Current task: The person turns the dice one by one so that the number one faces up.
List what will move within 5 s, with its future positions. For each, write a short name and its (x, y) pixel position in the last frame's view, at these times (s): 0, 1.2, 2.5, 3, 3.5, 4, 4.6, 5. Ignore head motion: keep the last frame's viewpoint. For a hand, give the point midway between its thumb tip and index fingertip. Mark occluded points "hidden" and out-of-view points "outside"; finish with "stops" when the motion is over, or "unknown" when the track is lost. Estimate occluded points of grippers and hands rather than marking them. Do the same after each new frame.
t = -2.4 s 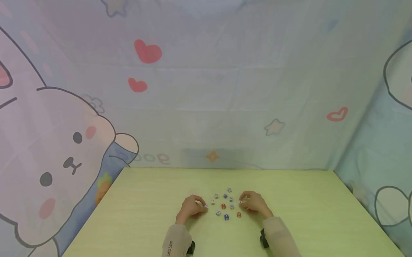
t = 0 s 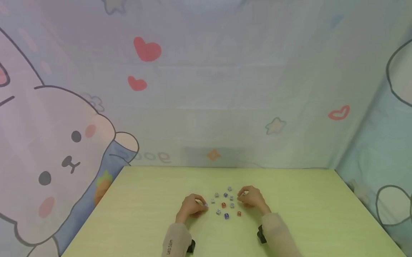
right hand: (235, 193) (229, 200) (229, 200) (228, 201) (229, 200) stops

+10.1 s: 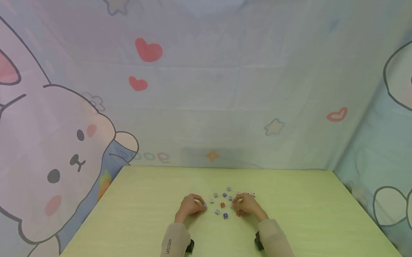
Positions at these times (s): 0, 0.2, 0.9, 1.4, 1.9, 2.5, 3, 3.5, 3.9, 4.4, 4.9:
small white die: (232, 204) (232, 205) (233, 204) (234, 203) (235, 204) (236, 190) (234, 191) (234, 191) hidden hidden hidden
right hand: (230, 200) (228, 201) (230, 202) (231, 200) (231, 201) (232, 188) (231, 188) (230, 187) (228, 191) (228, 195) (228, 196)

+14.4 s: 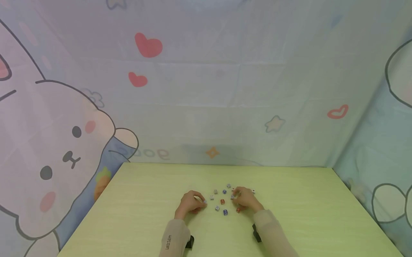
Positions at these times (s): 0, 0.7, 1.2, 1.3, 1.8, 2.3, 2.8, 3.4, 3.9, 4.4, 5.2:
small white die: (232, 196) (232, 196) (233, 196) (233, 196) (232, 197) (232, 197) (234, 196) (233, 193) (229, 185) stops
right hand: (230, 194) (230, 194) (229, 193) (229, 193) (229, 194) (230, 194) (230, 193) (229, 189) (225, 182) (225, 185) (227, 180)

